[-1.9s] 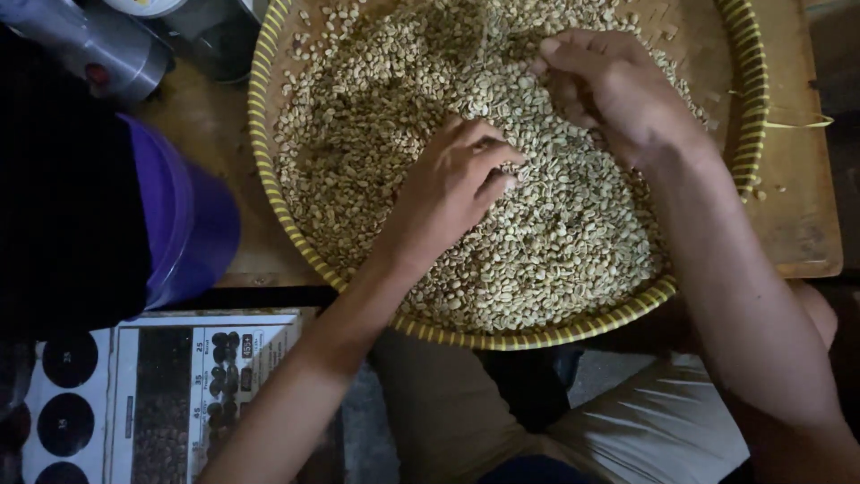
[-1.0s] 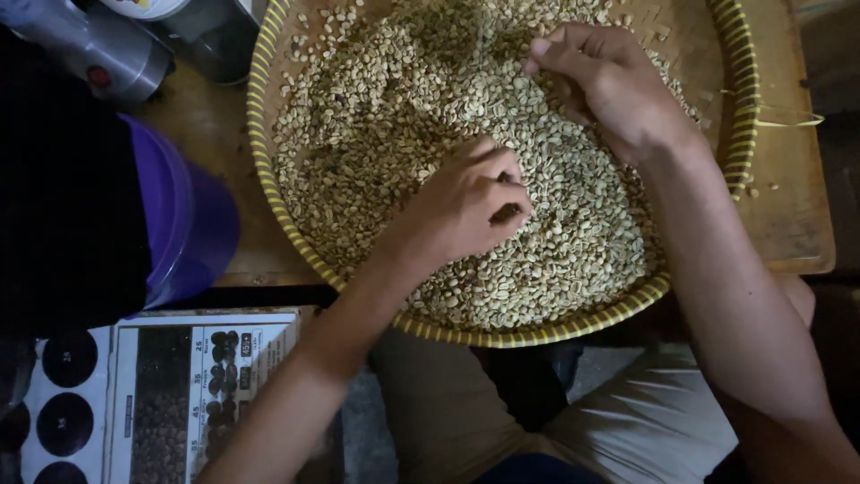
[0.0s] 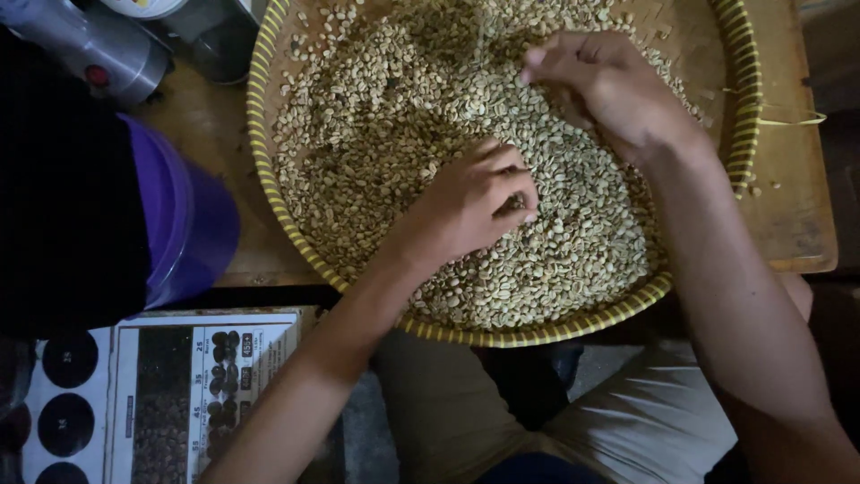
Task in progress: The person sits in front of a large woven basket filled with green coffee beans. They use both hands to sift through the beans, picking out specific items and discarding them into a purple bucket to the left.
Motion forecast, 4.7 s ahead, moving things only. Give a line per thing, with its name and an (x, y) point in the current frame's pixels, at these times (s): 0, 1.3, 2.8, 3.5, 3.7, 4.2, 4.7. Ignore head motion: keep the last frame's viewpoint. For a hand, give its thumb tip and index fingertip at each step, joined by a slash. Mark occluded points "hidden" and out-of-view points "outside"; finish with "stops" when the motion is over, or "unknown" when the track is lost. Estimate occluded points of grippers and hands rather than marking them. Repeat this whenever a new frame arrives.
left hand: (532, 218)/(523, 206) (463, 135)/(465, 93) (445, 121)/(448, 112) (426, 130)/(434, 121) (442, 197)/(440, 187) (430, 215)/(437, 207) (423, 209)/(444, 176)
right hand: (529, 62)/(529, 85) (542, 45)/(564, 103) (493, 222)/(486, 215) (452, 156)/(439, 134) (466, 160)/(458, 145) (461, 235)/(443, 225) (494, 175)/(471, 181)

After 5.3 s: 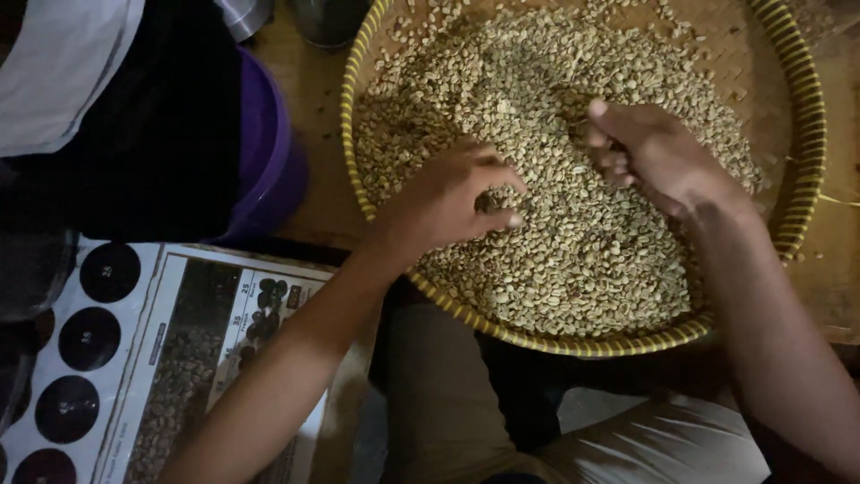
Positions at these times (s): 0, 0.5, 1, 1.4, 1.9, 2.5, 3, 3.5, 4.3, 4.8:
dark defective coffee bean: hidden hidden hidden hidden hidden (508, 196) (523, 170) (527, 162) hidden hidden
left hand: (514, 218)/(517, 191) (508, 190)/(512, 172) (490, 185)/(498, 188) (501, 186)/(506, 183) (489, 173)/(490, 165) (500, 202)/(502, 193) (511, 173)/(501, 164) (515, 166)/(516, 160) (488, 174)/(512, 167) (506, 175)/(502, 171)
right hand: (597, 106)/(606, 155) (580, 160)/(553, 174) (541, 202)/(527, 198) (558, 148)/(532, 150) (556, 165)/(544, 163) (546, 180)/(535, 175) (537, 180)/(532, 183) (536, 181)/(533, 157) (626, 94)/(643, 124) (566, 151)/(544, 162)

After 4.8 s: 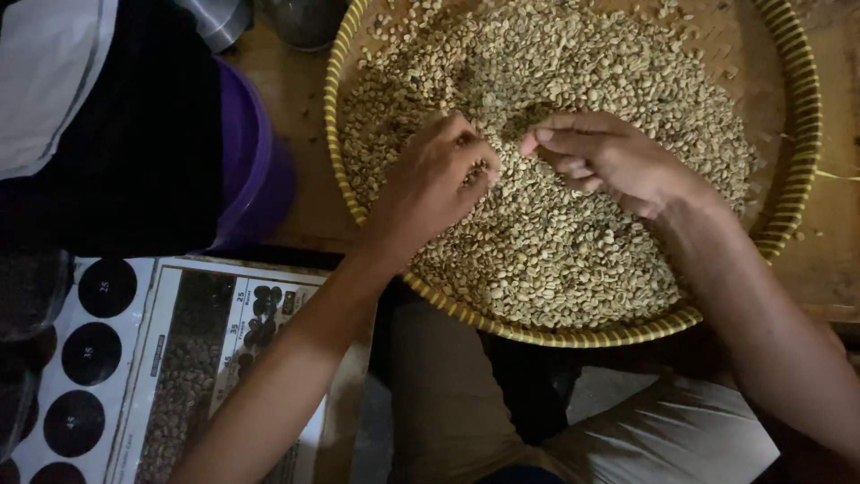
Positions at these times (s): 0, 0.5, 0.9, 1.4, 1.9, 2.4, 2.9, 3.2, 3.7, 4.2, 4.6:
left hand: (491, 170)/(486, 165) (467, 152)/(474, 145) (459, 155)/(470, 151) (468, 167)/(470, 156) (463, 165)/(472, 160) (484, 171)/(497, 164) (474, 167)/(484, 169) (462, 140)/(470, 130) (450, 121)/(448, 110) (475, 182)/(475, 171) (480, 177)/(476, 174)
right hand: (550, 142)/(528, 154) (532, 157)/(510, 157) (522, 152)/(500, 155) (552, 143)/(526, 149) (555, 137)/(538, 139) (544, 153)/(516, 127) (542, 156)/(520, 143) (531, 177)/(502, 175) (527, 185)/(498, 179) (534, 149)/(513, 129) (538, 151)/(511, 137)

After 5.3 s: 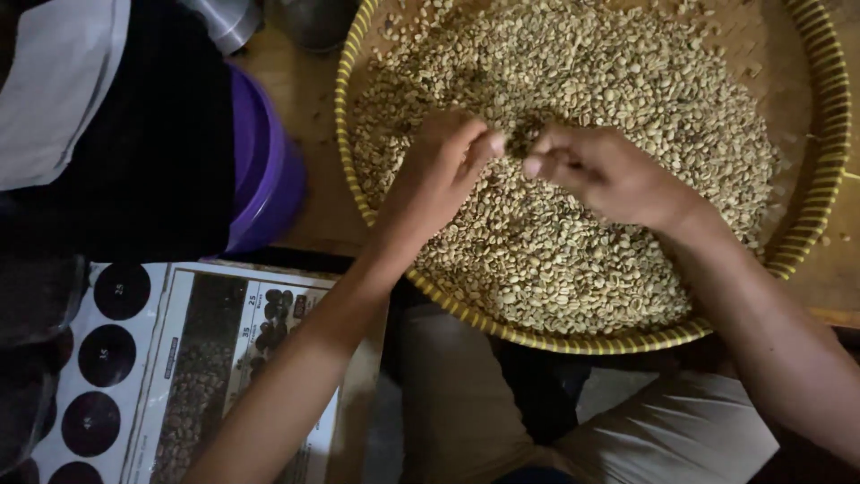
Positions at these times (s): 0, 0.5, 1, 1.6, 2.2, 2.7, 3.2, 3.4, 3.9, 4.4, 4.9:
left hand: (494, 149)/(486, 154) (519, 174)/(523, 209) (488, 126)/(504, 155) (501, 144)/(512, 163) (498, 136)/(495, 196) (505, 208)/(507, 203) (503, 212)/(502, 210) (505, 217)/(504, 211) (508, 203)/(508, 205) (507, 202)/(509, 195) (519, 214)/(511, 202)
right hand: (536, 172)/(533, 174) (581, 118)/(587, 158) (597, 93)/(623, 145) (582, 133)/(561, 143) (593, 161)/(554, 159) (571, 156)/(538, 156) (570, 157)/(540, 156) (571, 161)/(537, 156) (572, 162)/(540, 159) (574, 157)/(540, 155) (562, 160)/(535, 163)

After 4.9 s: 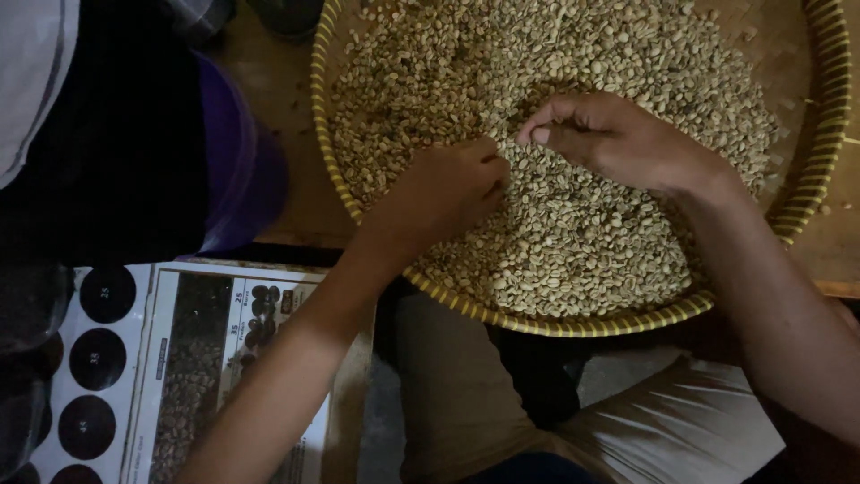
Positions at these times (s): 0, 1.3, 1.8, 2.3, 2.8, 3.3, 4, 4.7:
left hand: (503, 196)/(495, 184) (425, 80)/(447, 74) (499, 139)/(493, 177) (410, 71)/(438, 132) (485, 184)/(482, 180) (487, 193)/(486, 186) (491, 204)/(498, 188) (493, 188)/(487, 192)
right hand: (542, 137)/(516, 142) (574, 99)/(542, 102) (548, 200)/(548, 226) (544, 168)/(518, 183) (544, 134)/(518, 141) (550, 121)/(522, 130) (551, 125)/(526, 135) (551, 128)/(523, 138)

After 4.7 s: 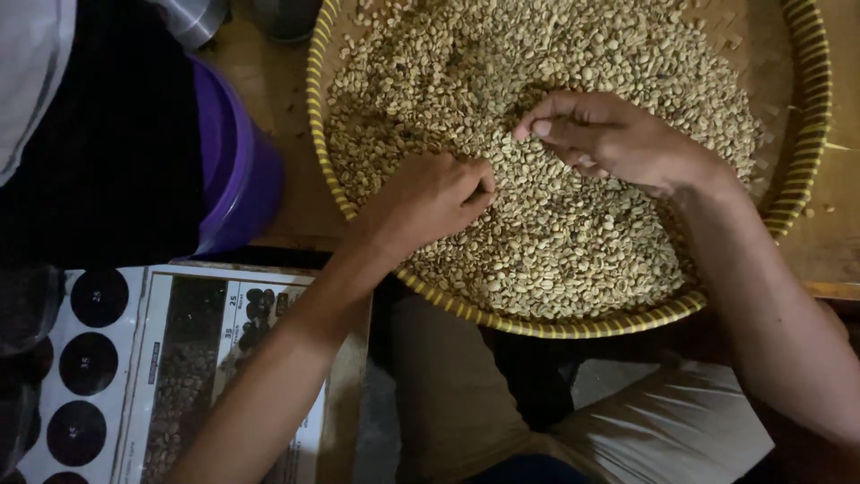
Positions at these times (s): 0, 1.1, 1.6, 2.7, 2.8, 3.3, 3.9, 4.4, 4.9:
left hand: (488, 190)/(483, 195) (490, 160)/(496, 157) (471, 167)/(488, 164) (483, 173)/(511, 151) (467, 161)/(497, 140) (557, 183)/(584, 154) (511, 128)/(526, 121) (491, 116)/(501, 99) (483, 115)/(496, 93)
right hand: (545, 132)/(518, 142) (528, 168)/(505, 176) (560, 110)/(535, 121) (599, 74)/(570, 80) (605, 69)/(576, 76) (649, 31)/(628, 40) (602, 38)/(577, 41) outside/(662, 14) (568, 65)/(557, 103)

